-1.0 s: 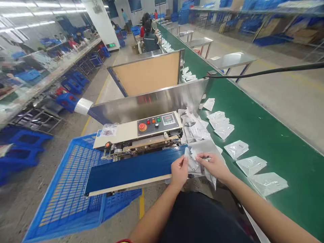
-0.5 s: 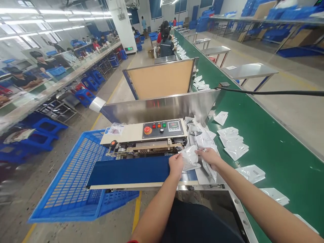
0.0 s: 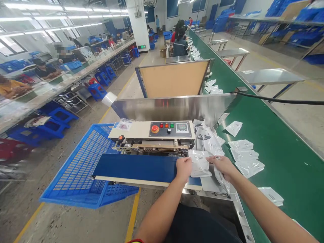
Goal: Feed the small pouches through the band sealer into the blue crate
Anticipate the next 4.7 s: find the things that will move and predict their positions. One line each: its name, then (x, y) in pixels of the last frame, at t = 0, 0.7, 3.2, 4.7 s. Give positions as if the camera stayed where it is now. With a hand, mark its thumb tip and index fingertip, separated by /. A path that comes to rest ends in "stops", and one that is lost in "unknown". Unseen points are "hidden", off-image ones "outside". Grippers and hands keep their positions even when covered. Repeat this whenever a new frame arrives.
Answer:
white pouch: (199, 163) (165, 160) hidden hidden
white pouch: (221, 180) (201, 165) (153, 178) hidden
white pouch: hidden hidden outside (186, 161)
white pouch: hidden hidden outside (201, 171)
white pouch: hidden hidden outside (213, 178)
left hand: (193, 157)/(193, 162) (200, 173)/(201, 174) (231, 219)/(222, 211) (183, 153)/(183, 156)
right hand: (205, 157)/(209, 160) (197, 155)/(196, 154) outside (195, 155)/(199, 157)

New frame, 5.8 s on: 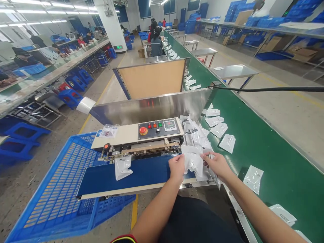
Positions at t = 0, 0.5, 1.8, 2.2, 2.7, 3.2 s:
white pouch: (192, 161) (172, 159) (112, 167) hidden hidden hidden
white pouch: (215, 177) (200, 172) (172, 158) (168, 161) hidden hidden
left hand: (185, 152)/(185, 154) (166, 158)/(164, 155) (165, 153)/(165, 153) (192, 157)/(188, 155) (235, 173)/(226, 171) (239, 182)/(229, 178)
right hand: (199, 154)/(201, 157) (184, 150)/(186, 152) (187, 155)/(188, 158) outside outside unknown

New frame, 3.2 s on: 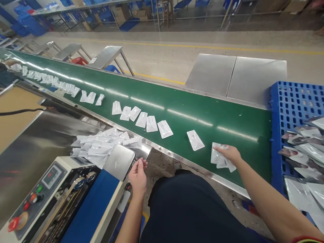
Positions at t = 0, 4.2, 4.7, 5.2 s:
white pouch: hidden (71, 207) outside outside
white pouch: hidden (114, 178) (98, 202) (106, 191)

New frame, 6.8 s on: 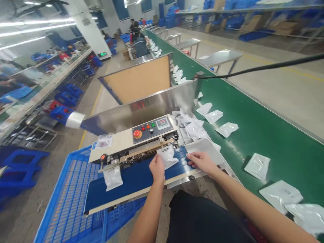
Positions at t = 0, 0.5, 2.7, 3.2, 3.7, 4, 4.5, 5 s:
pouch with pink contents: hidden hidden (305, 190) (322, 198) (299, 192) (213, 179) (157, 179) (161, 176)
bunch of white pouches: hidden outside outside outside (309, 219) (225, 145) (177, 115) (180, 118)
left hand: (159, 154)/(160, 154) (198, 155)/(194, 153) (274, 185)/(273, 186) (275, 189)/(272, 186) (256, 185)/(258, 181) (198, 179)/(200, 175) (155, 184)/(159, 179) (157, 181)/(161, 178)
right hand: (185, 156)/(187, 160) outside outside outside (314, 203)/(312, 209) (221, 130)/(227, 136) (171, 116)/(175, 108) (182, 111)/(187, 104)

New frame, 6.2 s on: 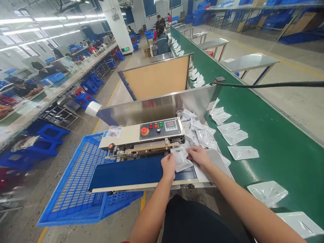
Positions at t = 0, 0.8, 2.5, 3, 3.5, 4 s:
pouch with pink contents: (181, 158) (154, 168) hidden hidden hidden hidden
white pouch: (243, 153) (243, 153) (243, 153) (243, 153) (255, 167) (272, 186)
white pouch: (267, 193) (267, 193) (267, 193) outside (293, 230) (277, 203)
white pouch: (299, 225) (299, 225) outside outside outside (299, 222)
left hand: (175, 151)/(177, 154) (205, 173)/(204, 170) (167, 166)/(166, 162) (223, 177)/(217, 173) (192, 183)/(188, 179) (177, 185)/(174, 182)
right hand: (184, 148)/(186, 151) outside outside outside unknown

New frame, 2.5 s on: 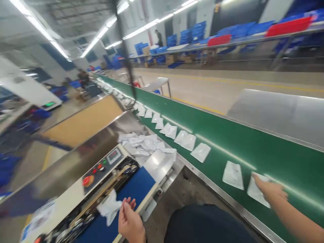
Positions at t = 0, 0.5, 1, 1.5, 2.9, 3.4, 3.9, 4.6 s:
white pouch: (181, 138) (181, 138) (181, 138) (181, 138) (127, 195) (100, 223) stops
white pouch: (201, 152) (201, 152) (202, 152) (204, 151) hidden (144, 184) (141, 177) (101, 220)
white pouch: (233, 175) (243, 181) (225, 169) (210, 159) hidden (159, 188) (153, 184) (145, 180)
white pouch: (259, 189) (262, 199) (238, 179) (219, 162) hidden (160, 186) (158, 185) (156, 184)
left hand: (126, 201)/(127, 198) (167, 171)/(166, 171) (152, 197)/(152, 195) (140, 213)/(142, 211) (122, 195)/(124, 193) (132, 181)/(140, 178) (133, 176)/(138, 177) (134, 183)/(139, 178)
right hand: (250, 172)/(263, 177) (249, 174)/(253, 176) unknown

